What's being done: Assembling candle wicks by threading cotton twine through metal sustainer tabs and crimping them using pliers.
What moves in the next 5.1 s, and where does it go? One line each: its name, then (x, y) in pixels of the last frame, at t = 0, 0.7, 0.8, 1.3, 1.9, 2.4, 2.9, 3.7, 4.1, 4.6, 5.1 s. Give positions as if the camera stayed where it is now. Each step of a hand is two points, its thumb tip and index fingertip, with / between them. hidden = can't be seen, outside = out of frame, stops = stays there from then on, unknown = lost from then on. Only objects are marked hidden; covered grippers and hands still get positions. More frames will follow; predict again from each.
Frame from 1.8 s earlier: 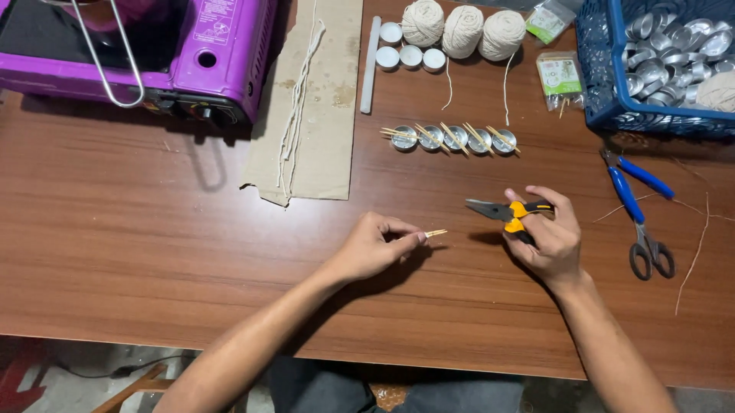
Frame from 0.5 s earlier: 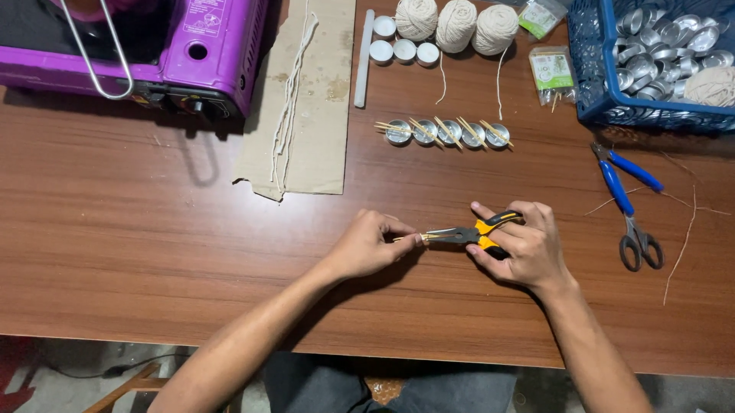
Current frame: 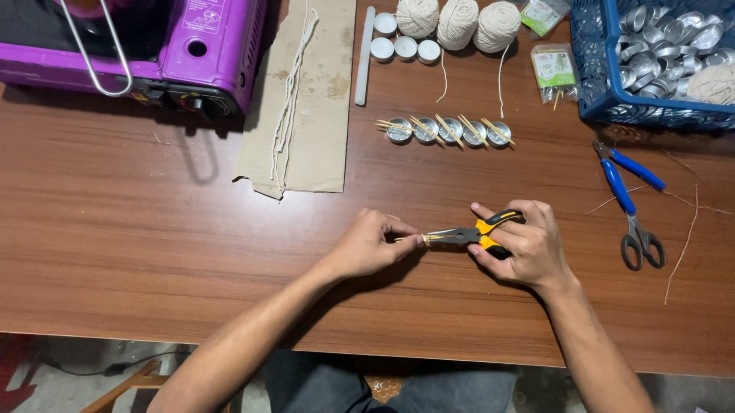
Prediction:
right hand: (472, 244)/(490, 243) (475, 240)/(502, 246) (475, 239)/(503, 249) (475, 242)/(493, 219) (476, 238)/(503, 244) (478, 238)/(503, 247) (476, 239)/(503, 248) (477, 240)/(503, 248) (478, 241)/(506, 246) (473, 244)/(487, 220) (472, 246)/(488, 223)

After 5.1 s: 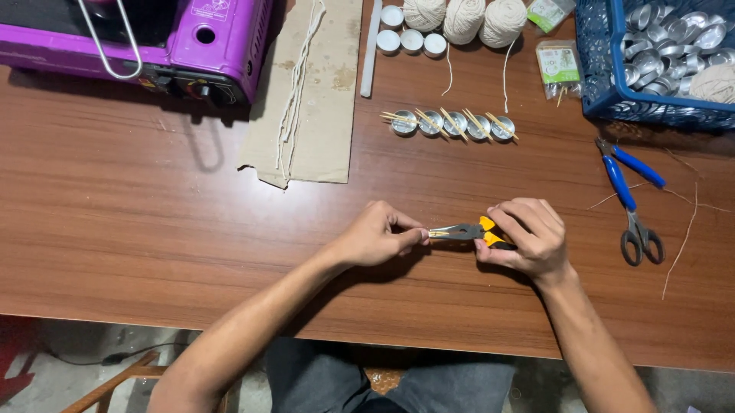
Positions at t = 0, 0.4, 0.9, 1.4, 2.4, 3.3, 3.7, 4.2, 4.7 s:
yellow and black needle-nose pliers: (481, 232) (481, 232) (481, 230) (488, 213) (461, 214) (461, 221) (469, 225) stops
toothpick holder with wick: (430, 233) (431, 234) (429, 233) (426, 203) (426, 199) (431, 207) (439, 215) stops
left hand: (421, 237)/(432, 241) (421, 237)/(432, 240) (422, 237)/(430, 245) (420, 208)/(431, 209) (421, 203)/(429, 200) (427, 208)/(436, 217) (436, 220)/(444, 227) (433, 225)/(433, 243) (435, 221)/(440, 234)
right hand: (473, 238)/(490, 215) (473, 239)/(491, 216) (482, 234)/(497, 219) (484, 220)/(500, 232) (459, 224)/(463, 243) (451, 234)/(461, 197) (467, 239)/(466, 229) (465, 239)/(466, 233) (464, 233)/(455, 215)

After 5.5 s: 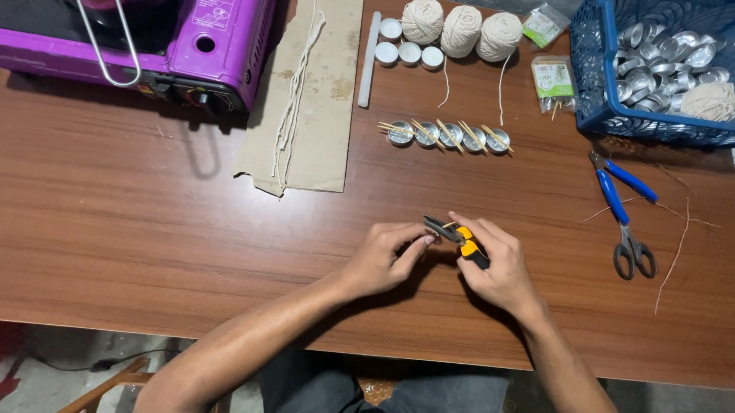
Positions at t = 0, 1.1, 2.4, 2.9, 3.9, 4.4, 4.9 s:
yellow and black needle-nose pliers: (464, 240) (464, 247) (546, 216) (563, 213) stops
toothpick holder with wick: (439, 229) (438, 231) (409, 207) stops
left hand: (432, 235)/(437, 245) (433, 235)/(436, 250) (406, 219)/(411, 224) (412, 222)/(415, 226) (409, 216)/(413, 229) stops
right hand: (465, 254)/(449, 217) (461, 255)/(452, 241) (538, 212)/(551, 191) (629, 147)/(646, 141) (617, 83)/(626, 90) (619, 80)/(633, 80) (636, 90)/(653, 92)

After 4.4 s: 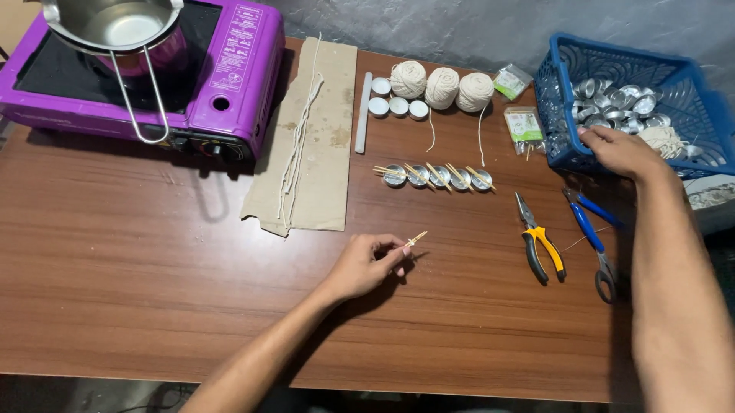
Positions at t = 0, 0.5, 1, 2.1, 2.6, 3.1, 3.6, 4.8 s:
toothpick holder with wick: (412, 242) (410, 242) (410, 241) (412, 241) (413, 242) (416, 251) (418, 256) (482, 196)
aluminium tealight cup: hidden (589, 137) (556, 170) (484, 203) stops
right hand: (578, 126)/(590, 125) (594, 134)/(608, 135) (568, 172)/(570, 179) (477, 210)/(479, 207) (491, 216)/(491, 212) (439, 250)/(437, 240) (434, 257)/(429, 252) (502, 207)/(503, 201)

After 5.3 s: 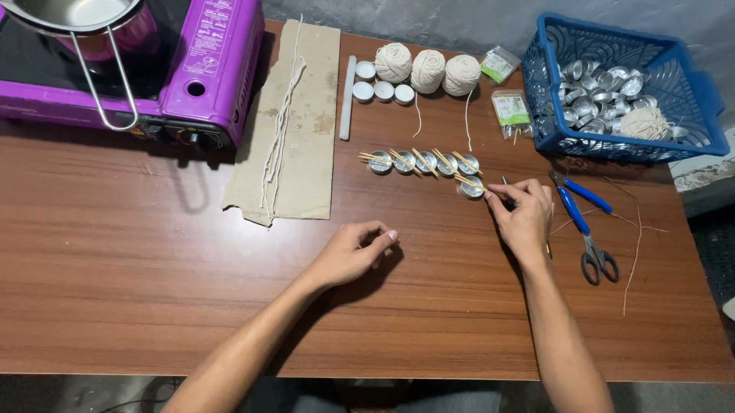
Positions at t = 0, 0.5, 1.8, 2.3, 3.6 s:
left hand: (393, 235)/(396, 249) (390, 237)/(396, 248) (391, 238)/(396, 247) (390, 238)/(396, 247) (359, 226)/(374, 225)
right hand: (490, 194)/(492, 188) (489, 195)/(489, 189) (488, 197)/(489, 193) (487, 198)/(491, 191) (505, 210)/(504, 203)

